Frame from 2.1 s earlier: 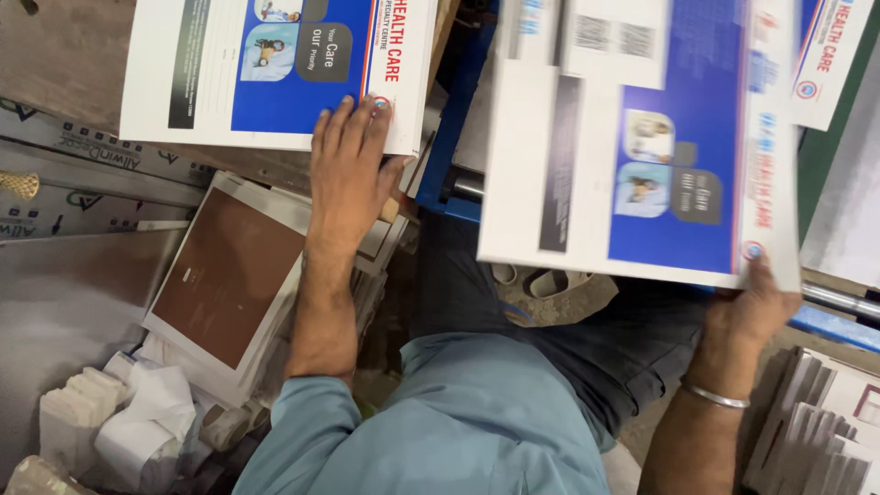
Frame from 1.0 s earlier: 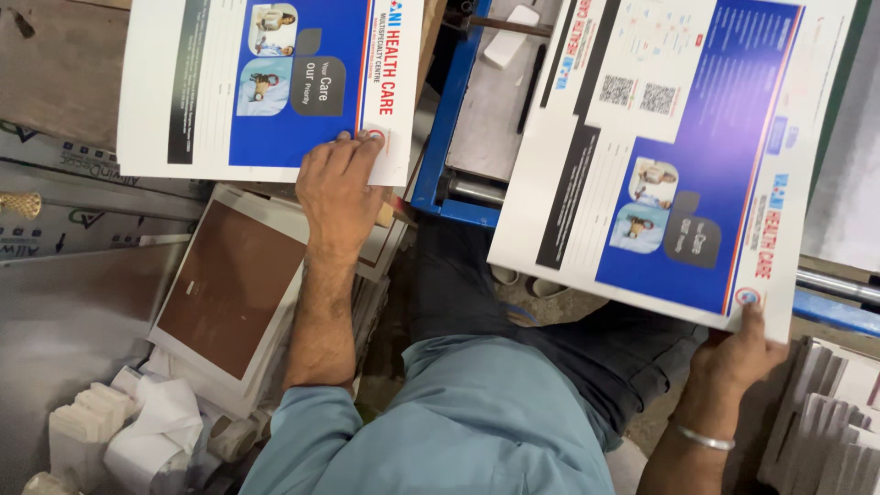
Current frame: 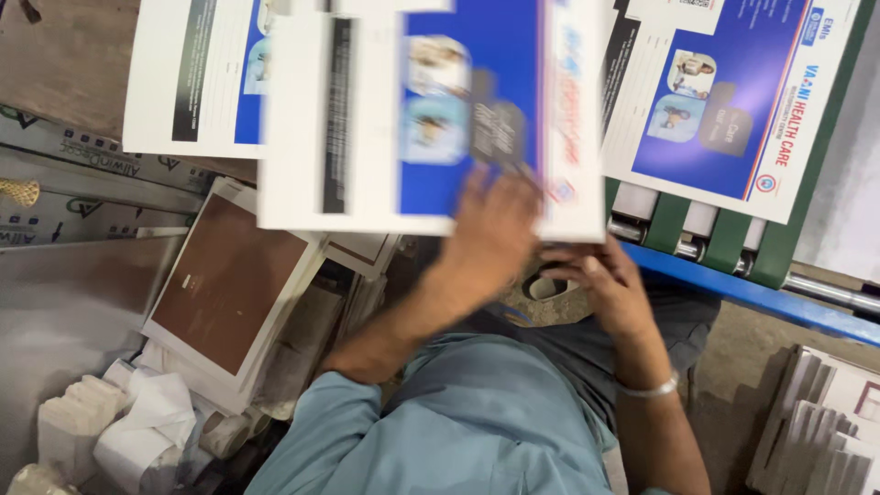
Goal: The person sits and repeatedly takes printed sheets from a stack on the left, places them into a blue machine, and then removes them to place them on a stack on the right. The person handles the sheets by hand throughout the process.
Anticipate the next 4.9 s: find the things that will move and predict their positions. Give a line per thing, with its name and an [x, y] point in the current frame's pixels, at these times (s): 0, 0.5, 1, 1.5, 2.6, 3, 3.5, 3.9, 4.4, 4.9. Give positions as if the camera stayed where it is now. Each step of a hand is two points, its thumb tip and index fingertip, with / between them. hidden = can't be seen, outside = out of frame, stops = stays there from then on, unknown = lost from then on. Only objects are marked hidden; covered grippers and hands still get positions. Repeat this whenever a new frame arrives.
printed health care sheet: [433, 83] [664, 88] [708, 129] [680, 173] [717, 83] [719, 49] [719, 49] [719, 49] hidden hidden
printed health care sheet: [199, 62] [199, 62] [199, 62] [199, 62] [199, 62] [297, 68] [422, 84] [621, 80] [693, 121] [684, 145]
left hand: [534, 244]/[527, 190] outside unknown
right hand: [600, 254]/[592, 221] [743, 220]/[764, 200] [763, 284]/[782, 264] [740, 328]/[759, 308] [789, 213]/[776, 200] [729, 254]/[711, 245] [573, 232]/[562, 205] [733, 220]/[755, 200] [759, 287]/[777, 271] [743, 301]/[766, 284]

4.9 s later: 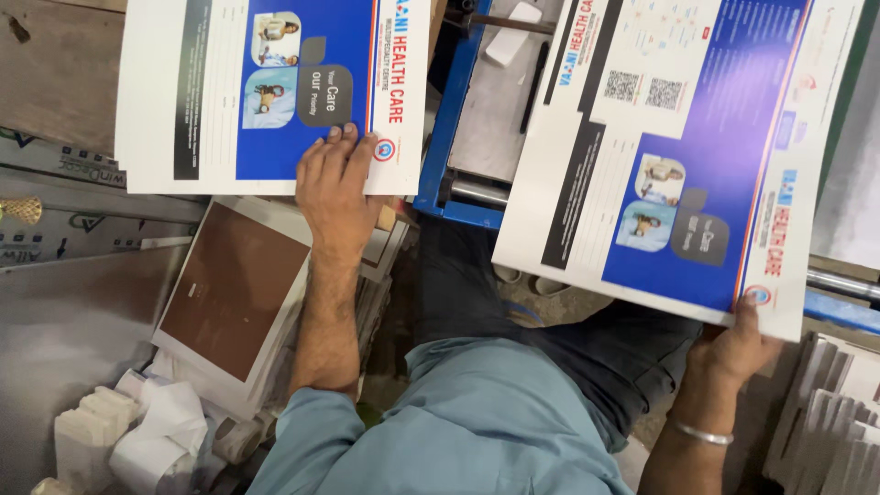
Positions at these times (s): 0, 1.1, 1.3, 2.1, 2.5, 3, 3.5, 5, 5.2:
printed health care sheet: [677, 138] [699, 48] [699, 48] hidden hidden hidden hidden hidden hidden
printed health care sheet: [275, 76] [368, 88] [445, 93] [701, 102] [670, 155] [678, 106] [696, 69] hidden hidden
printed health care sheet: hidden [266, 74] [266, 74] [266, 74] [266, 74] [266, 74] [262, 87] [681, 125] [663, 157]
left hand: [381, 168]/[371, 133] [469, 220]/[470, 167] [528, 267]/[523, 201] [377, 165]/[368, 131] [399, 171]/[363, 131] [383, 166]/[365, 135] [359, 176]/[359, 135] [390, 155]/[372, 132] [392, 157]/[365, 127]
right hand: [748, 292]/[771, 274] [571, 242]/[557, 215] [579, 217]/[579, 198] [780, 257]/[792, 237] [740, 318]/[756, 298] [756, 259]/[770, 240] [741, 249]/[730, 240] [772, 278]/[789, 261] [742, 315]/[760, 296]

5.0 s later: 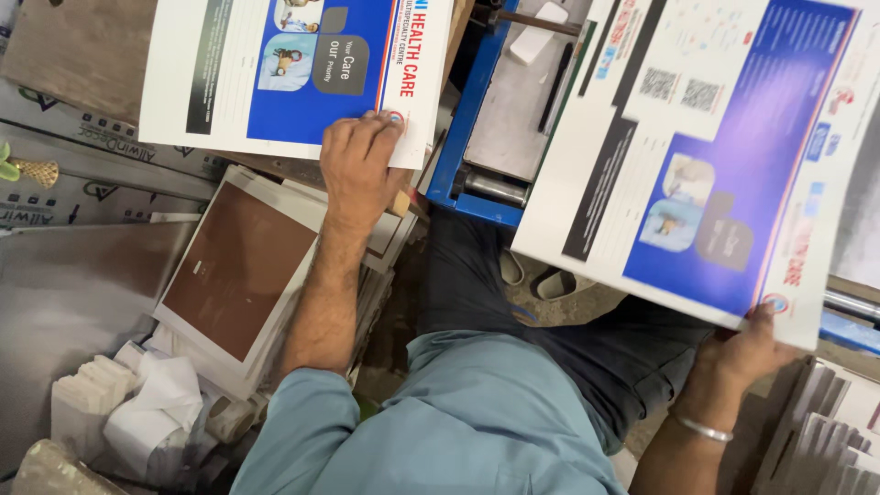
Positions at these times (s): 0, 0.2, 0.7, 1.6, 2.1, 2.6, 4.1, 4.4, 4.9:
printed health care sheet: [701, 144] [683, 174] [696, 151] [738, 73] [738, 73] hidden hidden hidden hidden
printed health care sheet: [296, 62] [299, 54] [301, 49] [283, 55] [496, 101] [722, 122] [711, 95] [715, 81] [727, 53]
left hand: [412, 148]/[398, 124] [414, 151]/[391, 118] [412, 153]/[383, 118] [362, 129]/[367, 90] [517, 257]/[514, 194] [398, 160]/[400, 124] [412, 156]/[380, 117] [412, 156]/[375, 116] [345, 149]/[349, 106]
right hand: [772, 303]/[791, 288] [740, 337]/[760, 320] [755, 303]/[770, 289] [668, 258]/[659, 243] [644, 223]/[643, 207] [798, 277]/[807, 259] [769, 235]/[775, 223] [796, 201]/[781, 184] [738, 217]/[729, 213]

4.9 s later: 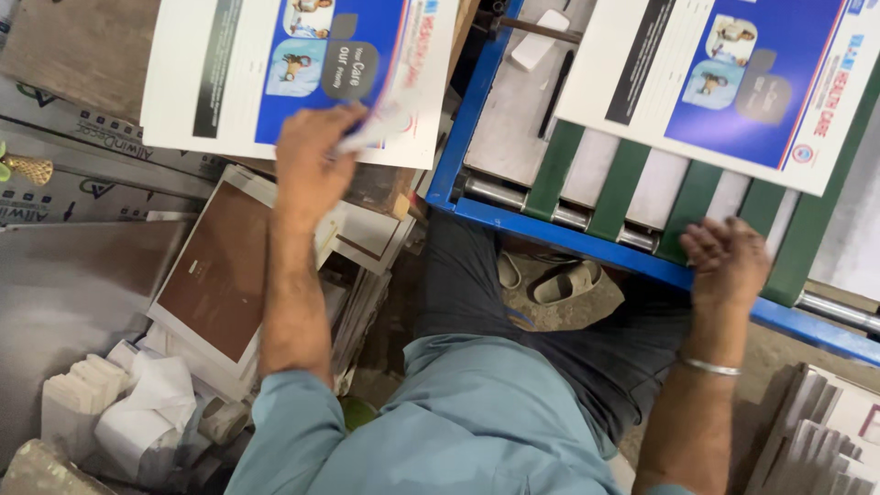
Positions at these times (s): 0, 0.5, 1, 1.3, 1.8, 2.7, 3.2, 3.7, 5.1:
printed health care sheet: [296, 62] [504, 83] [717, 107] [697, 140] [701, 125] [732, 69] [732, 69] [732, 69] hidden
printed health care sheet: hidden [301, 59] [301, 59] [301, 59] [301, 59] [301, 59] [429, 84] [670, 96] [709, 101]
left hand: [351, 146]/[356, 103] [541, 242]/[541, 179] [396, 147]/[398, 113] [410, 154]/[396, 112] [415, 156]/[395, 117] [399, 155]/[382, 114] [521, 230]/[521, 177] [420, 158]/[396, 103] [401, 152]/[386, 110]
right hand: [742, 221]/[733, 216] [620, 202]/[632, 174] [798, 258]/[815, 242] [759, 302]/[782, 285] [761, 281]/[778, 262] [716, 268]/[707, 256] [570, 229]/[562, 197] [789, 244]/[812, 229] [780, 264]/[768, 257]

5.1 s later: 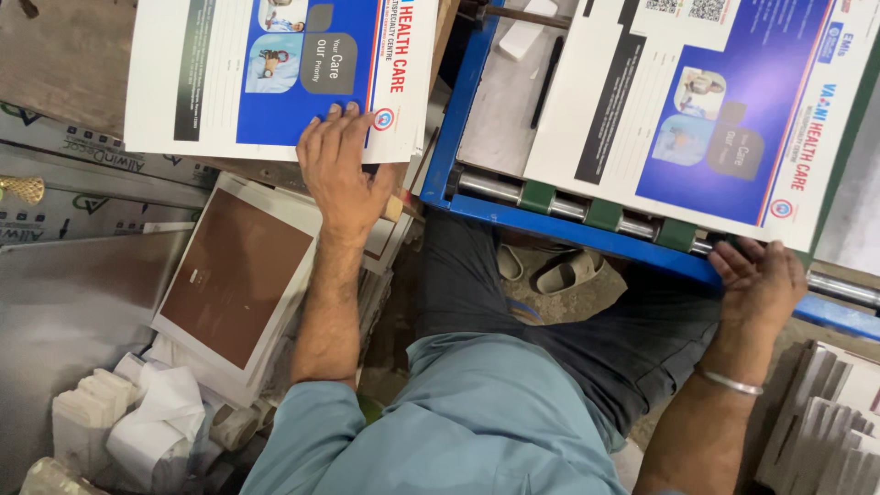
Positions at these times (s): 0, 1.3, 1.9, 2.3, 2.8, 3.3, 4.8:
printed health care sheet: [282, 62] [713, 105] [684, 155] [687, 124] [700, 81] [702, 66] hidden
printed health care sheet: hidden [278, 72] [281, 71] [281, 71] [281, 71] [261, 70] [679, 155]
left hand: [389, 154]/[371, 113] [401, 130]/[387, 98] [415, 162]/[386, 120] [401, 162]/[377, 121] [400, 162]/[370, 115] [342, 123]/[334, 95] [393, 154]/[372, 114]
right hand: [781, 244]/[769, 238] [806, 256]/[817, 239] [765, 311]/[781, 294] [772, 280]/[790, 262] [785, 244]/[773, 235] [666, 236]/[656, 220] [756, 315]/[776, 296]

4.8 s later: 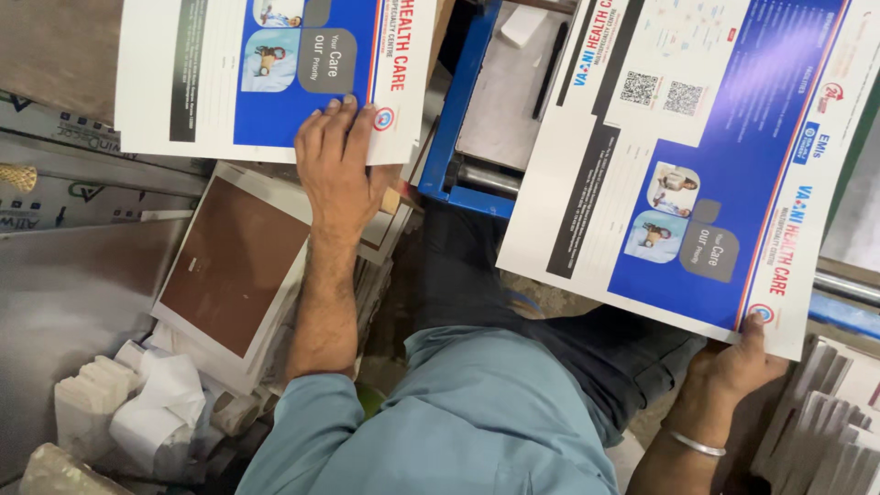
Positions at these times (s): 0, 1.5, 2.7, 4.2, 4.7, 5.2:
printed health care sheet: [685, 148] [711, 58] hidden hidden hidden hidden
printed health care sheet: [272, 62] [335, 72] [673, 161] [753, 1] stops
printed health care sheet: hidden [287, 17] [287, 17] [287, 17] [293, 15] [463, 35]
left hand: [392, 148]/[370, 107] [430, 172]/[432, 128] [393, 166]/[385, 127] [388, 187]/[376, 143] [365, 186]/[369, 141] [539, 231]/[546, 174]
right hand: [758, 312]/[780, 293] [614, 232]/[603, 204] [727, 311]/[741, 298] [756, 203]/[744, 195] [759, 159]/[754, 155] [576, 191]/[572, 164]

